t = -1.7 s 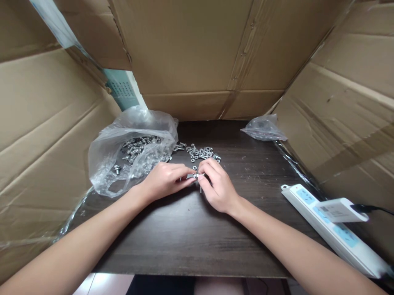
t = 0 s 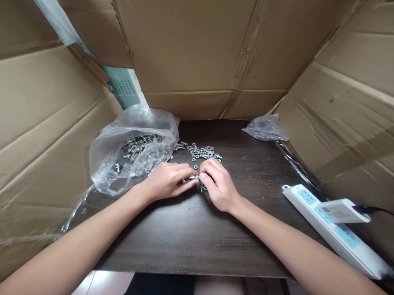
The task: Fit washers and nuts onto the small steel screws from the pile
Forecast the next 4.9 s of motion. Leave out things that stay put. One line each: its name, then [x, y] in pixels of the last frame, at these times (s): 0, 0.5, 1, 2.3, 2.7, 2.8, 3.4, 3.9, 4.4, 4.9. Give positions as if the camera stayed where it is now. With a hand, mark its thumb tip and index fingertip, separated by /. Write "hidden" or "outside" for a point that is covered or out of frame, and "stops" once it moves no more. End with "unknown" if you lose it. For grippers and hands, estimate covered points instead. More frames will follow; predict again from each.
left hand: [197, 181]/[195, 176] [197, 180]/[195, 176] [197, 181]/[196, 176] [196, 179]/[195, 175] [196, 178]/[194, 175] [195, 180]/[193, 176] [149, 137]/[133, 153] [155, 137]/[150, 137] [192, 181]/[192, 177] [191, 180]/[194, 177]
right hand: [202, 173]/[203, 182] [202, 173]/[203, 182] [201, 171]/[203, 183] [201, 172]/[202, 181] [201, 175]/[202, 183] [200, 175]/[201, 183] [201, 177]/[198, 180] [212, 160]/[208, 166] [204, 180]/[200, 180] [204, 172]/[199, 174]

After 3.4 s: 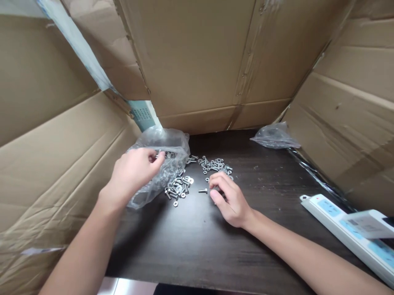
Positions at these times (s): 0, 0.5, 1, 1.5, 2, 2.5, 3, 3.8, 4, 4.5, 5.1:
left hand: [167, 155]/[154, 170] [172, 155]/[167, 155] [206, 192]/[206, 189] [205, 192]/[208, 189] [206, 189]/[215, 184] [200, 183]/[205, 177] [213, 198]/[212, 196] [202, 182]/[207, 174] [202, 179]/[206, 174] [207, 194]/[209, 192] [211, 192]/[208, 190]
right hand: [214, 190]/[212, 192] [224, 173]/[220, 178] [218, 192]/[214, 192] [217, 184]/[212, 186] [223, 197]/[218, 194] [218, 196]/[214, 196] [220, 192]/[215, 194] [225, 197]/[224, 195] [224, 191]/[224, 191] [221, 190]/[217, 189] [221, 191]/[221, 190]

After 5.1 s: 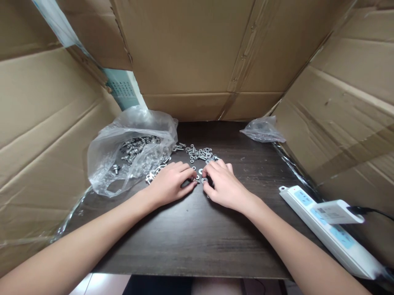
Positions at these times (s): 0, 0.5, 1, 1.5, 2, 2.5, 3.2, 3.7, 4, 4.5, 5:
small steel screw: hidden [194, 178] [194, 176] [195, 178] [194, 177] [194, 176] [193, 169] [192, 173] stops
small steel lock washer: [198, 177] [199, 178] [196, 176] [196, 178] [195, 177] [194, 176] [190, 168] hidden hidden hidden hidden
left hand: [195, 182]/[193, 179] [192, 178]/[189, 176] [194, 178]/[189, 179] [194, 179]/[191, 179] [194, 178]/[192, 178] [193, 178]/[193, 176] [189, 171]/[191, 169] [190, 175]/[191, 173] [188, 172]/[189, 170] [190, 175]/[192, 173] [190, 174]/[192, 172]
right hand: [206, 181]/[205, 180] [202, 177]/[201, 176] [200, 178]/[196, 176] [199, 179]/[195, 178] [200, 177]/[196, 176] [200, 178]/[196, 178] [197, 180]/[189, 175] [196, 181]/[193, 181] [200, 172]/[199, 174] stops

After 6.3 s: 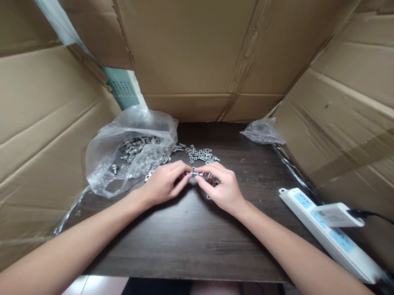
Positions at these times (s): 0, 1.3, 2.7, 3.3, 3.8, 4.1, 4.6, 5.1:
right hand: [196, 176]/[194, 175] [200, 178]/[195, 179] [196, 181]/[199, 187] [198, 178]/[199, 184] [198, 177]/[199, 186] [198, 177]/[199, 183] [197, 178]/[197, 184] [198, 180]/[197, 186]

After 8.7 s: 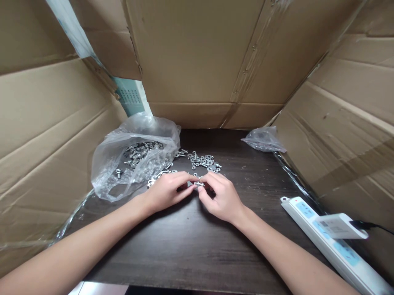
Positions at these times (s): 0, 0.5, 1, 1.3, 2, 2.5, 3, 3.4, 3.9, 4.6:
right hand: [200, 186]/[200, 189] [200, 184]/[201, 192] [201, 182]/[201, 190] [201, 186]/[199, 184] [202, 183]/[199, 185] [201, 186]/[198, 184] stops

